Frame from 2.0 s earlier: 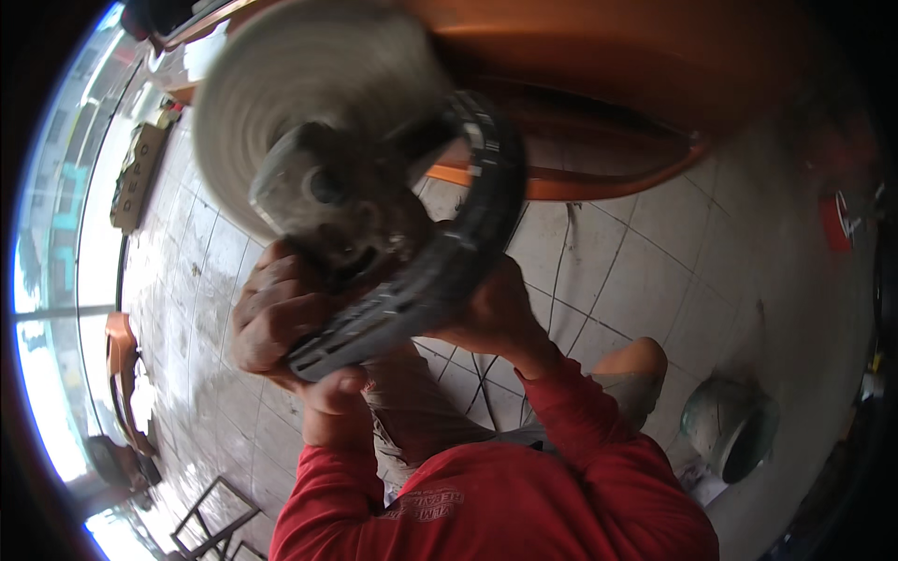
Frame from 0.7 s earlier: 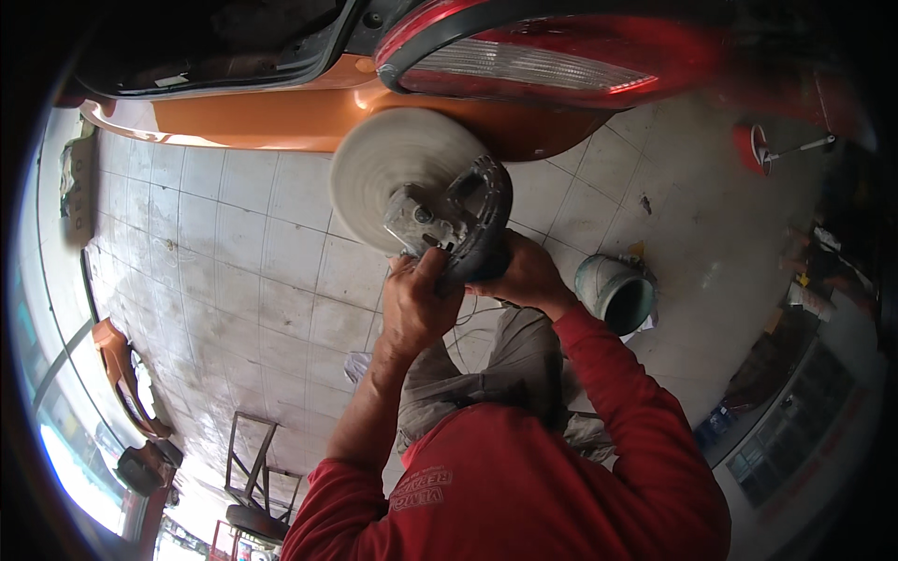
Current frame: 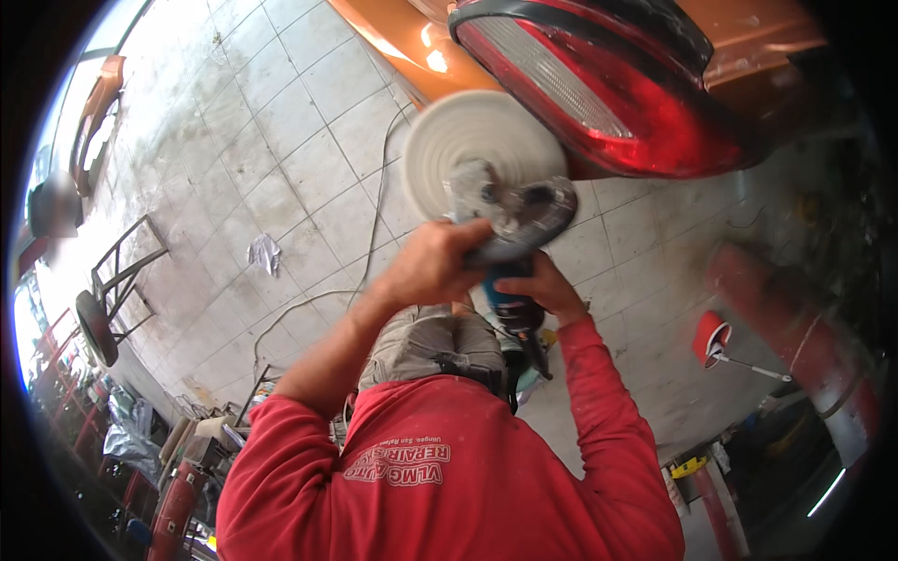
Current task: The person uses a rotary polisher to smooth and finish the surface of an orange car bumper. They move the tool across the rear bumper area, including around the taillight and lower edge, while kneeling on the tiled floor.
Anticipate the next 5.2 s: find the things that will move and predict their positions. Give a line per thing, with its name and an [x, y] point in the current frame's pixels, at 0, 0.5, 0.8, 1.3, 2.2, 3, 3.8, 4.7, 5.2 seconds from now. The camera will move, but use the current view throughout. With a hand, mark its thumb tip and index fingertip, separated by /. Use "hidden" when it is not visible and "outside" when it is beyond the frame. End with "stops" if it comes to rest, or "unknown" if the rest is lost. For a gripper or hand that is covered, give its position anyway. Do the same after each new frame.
rotary polisher with white pad: [498, 210] [392, 133] [406, 135] [395, 112] [344, 43] [317, 8] [335, 33] [336, 34] outside
left hand: [479, 265]/[481, 242] [372, 141]/[381, 115] [389, 153]/[399, 130] [378, 128]/[387, 112] [344, 46]/[371, 41] [308, 7]/outside [318, 30]/[350, 27] [320, 46]/[340, 47] outside
right hand: [497, 285]/[492, 241] [394, 185]/[398, 173] [419, 196]/[421, 185] [399, 182]/[403, 174] [297, 110]/[320, 117] [251, 60]/[286, 82] [255, 82]/[298, 111] [279, 93]/[315, 108] outside

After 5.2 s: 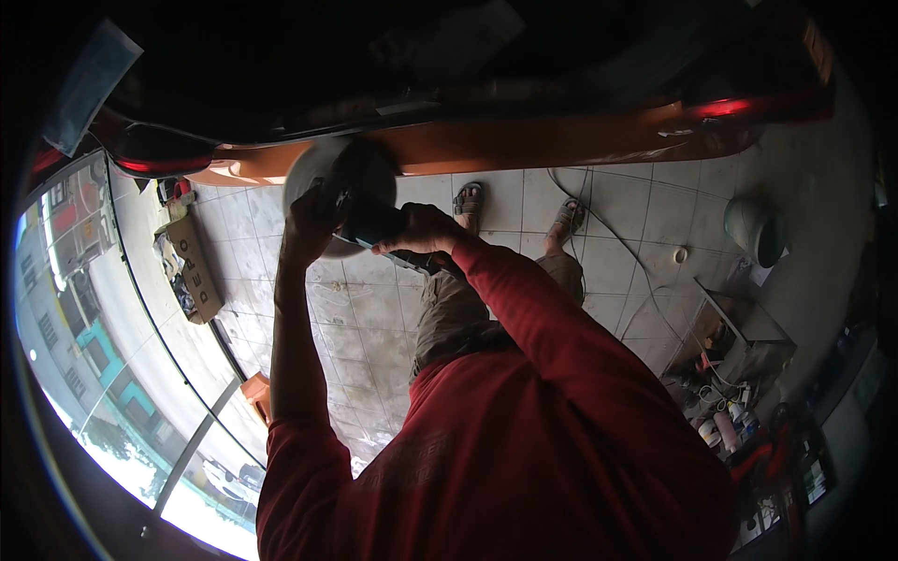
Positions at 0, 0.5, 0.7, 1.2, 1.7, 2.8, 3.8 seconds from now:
rotary polisher with white pad: [351, 210] [506, 196] [510, 194] [277, 212] [449, 203] [350, 207] [283, 210]
left hand: [343, 214]/[336, 200] [536, 212]/[538, 190] [541, 218]/[545, 203] [272, 213]/[274, 205] [473, 226]/[478, 202] [362, 216]/[368, 196] [286, 208]/[290, 198]
right hand: [375, 256]/[403, 228] [543, 249]/[551, 245] [542, 253]/[547, 249] [289, 244]/[327, 234] [478, 255]/[489, 246] [376, 250]/[405, 244] [304, 238]/[336, 230]

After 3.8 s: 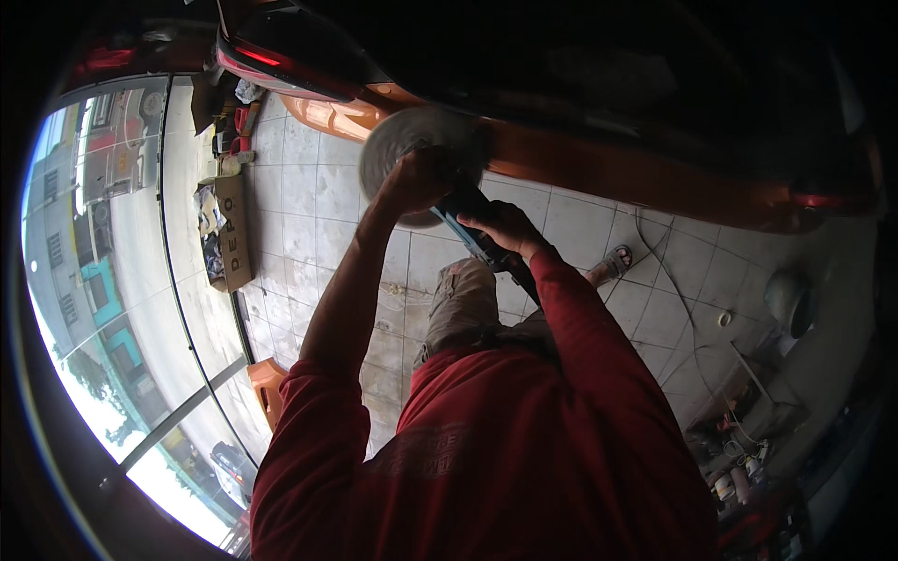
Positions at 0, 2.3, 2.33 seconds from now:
rotary polisher with white pad: [435, 182] [341, 158] [339, 161]
left hand: [448, 180]/[455, 171] [343, 185]/[338, 174] [345, 183]/[339, 173]
right hand: [458, 220]/[476, 223] [372, 213]/[397, 187] [371, 215]/[397, 188]

